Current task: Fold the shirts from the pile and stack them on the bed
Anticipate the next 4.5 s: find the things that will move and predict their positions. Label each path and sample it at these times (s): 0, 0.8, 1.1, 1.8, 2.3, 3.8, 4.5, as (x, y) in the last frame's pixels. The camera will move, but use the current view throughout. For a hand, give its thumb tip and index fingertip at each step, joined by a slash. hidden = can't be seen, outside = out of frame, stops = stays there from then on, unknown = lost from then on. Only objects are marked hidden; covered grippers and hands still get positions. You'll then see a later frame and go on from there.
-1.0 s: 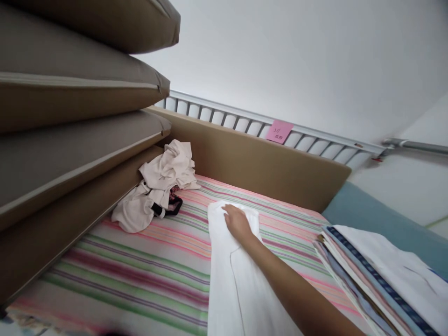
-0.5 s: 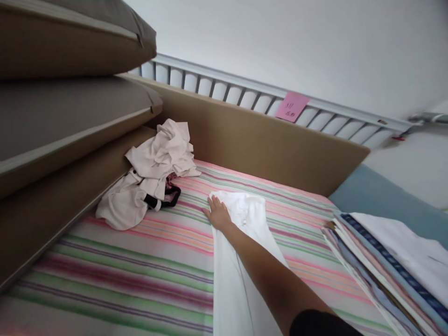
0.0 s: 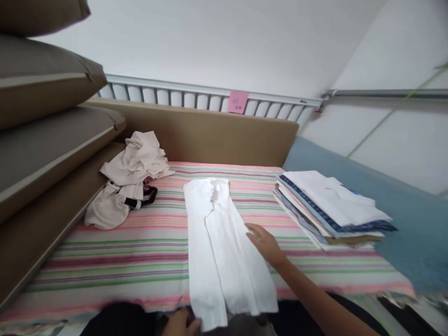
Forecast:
white shirt with ties: (221, 250) (229, 262) (250, 269) (270, 277) (219, 232) (219, 227) (216, 228)
right hand: (247, 235)/(243, 228) (272, 303)/(267, 302) (304, 306)/(292, 304) (343, 290)/(319, 296) (237, 196)/(232, 197) (227, 222)/(220, 214) (215, 215)/(213, 205)

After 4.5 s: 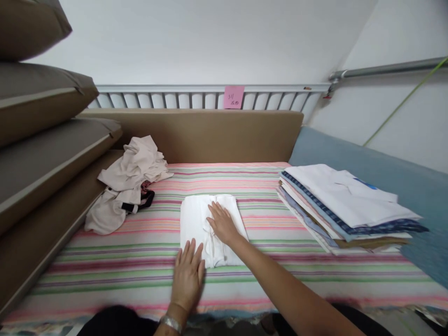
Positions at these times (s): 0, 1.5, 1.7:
left hand: (200, 261)/(203, 244) (186, 203)/(184, 208) (187, 205)/(185, 209)
right hand: (208, 218)/(207, 207) (232, 197)/(232, 198) (231, 199)/(233, 198)

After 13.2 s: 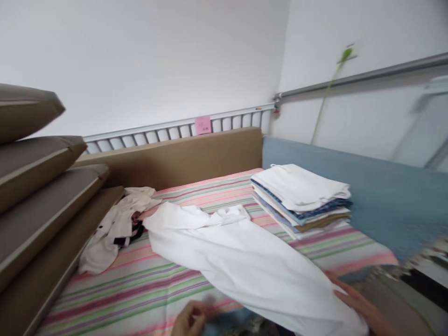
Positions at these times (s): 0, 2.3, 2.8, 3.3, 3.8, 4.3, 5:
white collared shirt: (242, 261) (143, 308) outside outside outside outside outside
left hand: (199, 300)/(200, 297) (7, 324)/(12, 320) (142, 293)/(148, 276) (128, 295)/(125, 298) outside (173, 307)/(168, 288) (173, 333)/(170, 286)
right hand: (341, 286)/(327, 271) (223, 275)/(215, 273) (205, 321)/(194, 334) (207, 310)/(199, 287) (179, 309)/(170, 274) (186, 309)/(174, 278) (172, 316)/(159, 320)

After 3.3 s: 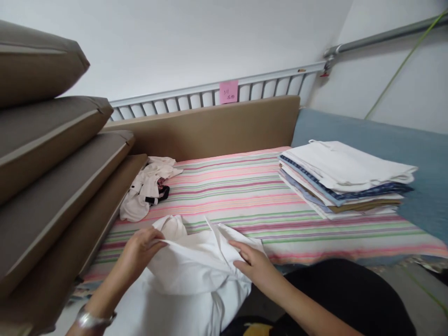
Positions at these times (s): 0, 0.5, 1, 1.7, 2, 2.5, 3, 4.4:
white collared shirt: (189, 278) (181, 290) (182, 283) (178, 279) (190, 276) (185, 285) (181, 286) (177, 292)
left hand: (167, 241)/(164, 243) (136, 290)/(130, 282) (206, 255)/(199, 241) (210, 273)/(206, 238) (181, 258)/(185, 258) (176, 281)/(190, 253) (218, 260)/(220, 258) (138, 238)/(140, 235)
right hand: (235, 262)/(226, 244) (213, 257)/(202, 230) (219, 258)/(207, 233) (209, 261)/(197, 262) (239, 240)/(230, 235) (238, 264)/(228, 247) (242, 255)/(231, 246) (259, 258)/(248, 249)

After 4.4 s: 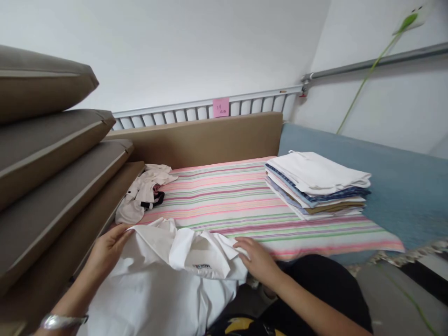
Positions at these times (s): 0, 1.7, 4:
white collared shirt: (168, 280) (212, 169) (223, 229)
right hand: (242, 253)/(233, 245) (289, 63)/(293, 77) (289, 229)/(286, 228)

